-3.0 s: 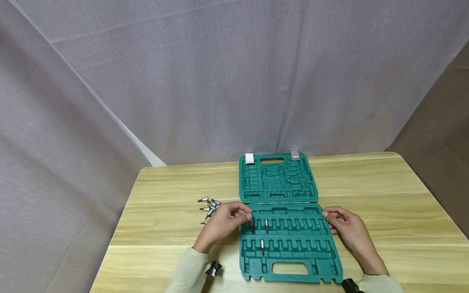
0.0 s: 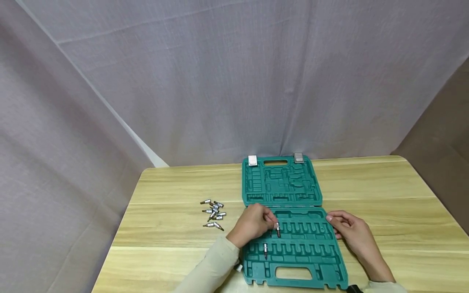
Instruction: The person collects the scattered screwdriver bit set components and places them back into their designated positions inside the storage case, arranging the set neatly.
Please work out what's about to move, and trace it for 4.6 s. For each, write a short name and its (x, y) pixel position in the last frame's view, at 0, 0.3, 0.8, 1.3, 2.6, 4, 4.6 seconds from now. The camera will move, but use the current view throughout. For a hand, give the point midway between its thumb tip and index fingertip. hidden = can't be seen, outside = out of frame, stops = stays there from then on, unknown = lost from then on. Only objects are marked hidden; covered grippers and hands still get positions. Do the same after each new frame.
left hand: (283, 224) (283, 224) (283, 224) (279, 221) (225, 223) (227, 226) (226, 230)

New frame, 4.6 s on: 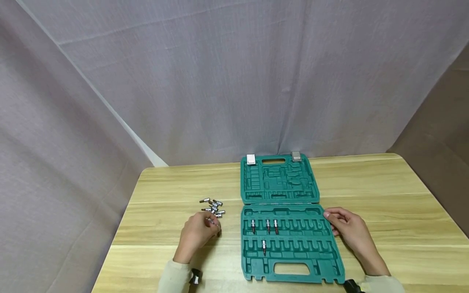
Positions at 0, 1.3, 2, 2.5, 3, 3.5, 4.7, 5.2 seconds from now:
silver socket with dark bit: (218, 228) (234, 226) (248, 231) (258, 232) (266, 234) (270, 239) (274, 249) (273, 248)
left hand: (225, 227) (242, 220) (256, 225) (265, 227) (273, 229) (278, 234) (280, 242) (280, 241)

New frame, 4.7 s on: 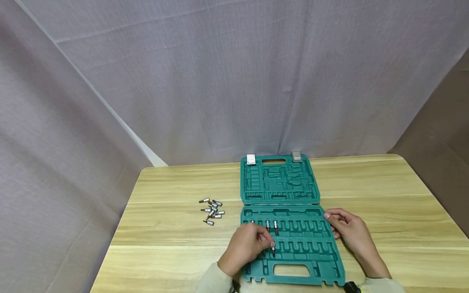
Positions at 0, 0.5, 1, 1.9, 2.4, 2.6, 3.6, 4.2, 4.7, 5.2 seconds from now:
silver socket with thin bit: (220, 212) (220, 212) (220, 212) (220, 212) (220, 212) (220, 212) (222, 211) (229, 207) (240, 212) (249, 217)
left hand: (280, 243) (279, 243) (277, 234) (235, 206) (230, 209) (230, 211) (232, 209) (238, 206) (248, 208) (257, 210)

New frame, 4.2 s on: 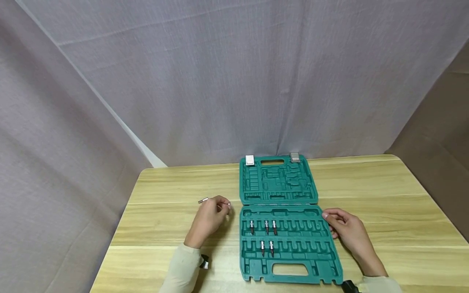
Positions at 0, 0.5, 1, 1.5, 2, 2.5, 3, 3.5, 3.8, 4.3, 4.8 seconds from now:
silver socket with thin bit: (229, 207) (239, 211) (248, 216) (259, 221) (267, 224) (280, 226) stops
left hand: (237, 206) (247, 208) (256, 210) (265, 213) (275, 218) (286, 222) (291, 223) (288, 221) (288, 221) (283, 219) (242, 220)

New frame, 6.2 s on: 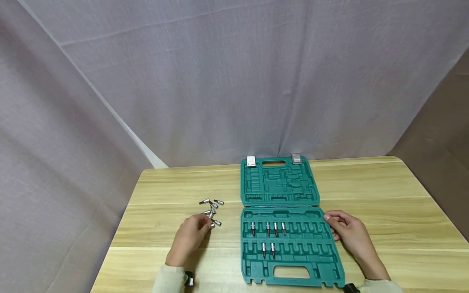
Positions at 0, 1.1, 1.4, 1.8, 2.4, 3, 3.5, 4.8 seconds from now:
silver socket with short bit: (210, 225) (224, 221) (230, 226) (231, 224) (250, 230) (273, 243) (283, 250) (282, 250)
silver socket with short bit: (217, 222) (227, 228) hidden hidden hidden (234, 216) stops
left hand: (220, 225) (233, 222) (241, 226) (241, 224) (259, 225) (282, 239) (291, 246) (288, 244)

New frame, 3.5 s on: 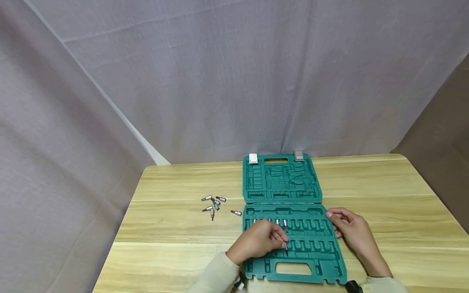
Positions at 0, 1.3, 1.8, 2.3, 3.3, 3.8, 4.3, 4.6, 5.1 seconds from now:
silver socket with short bit: (237, 212) (237, 212) (237, 212) (237, 213) (237, 214) (238, 215) (235, 216) (238, 214) (247, 217)
left hand: (293, 243) (290, 241) (290, 241) (270, 216) (247, 214) (247, 215) (244, 216) (245, 214) (255, 214)

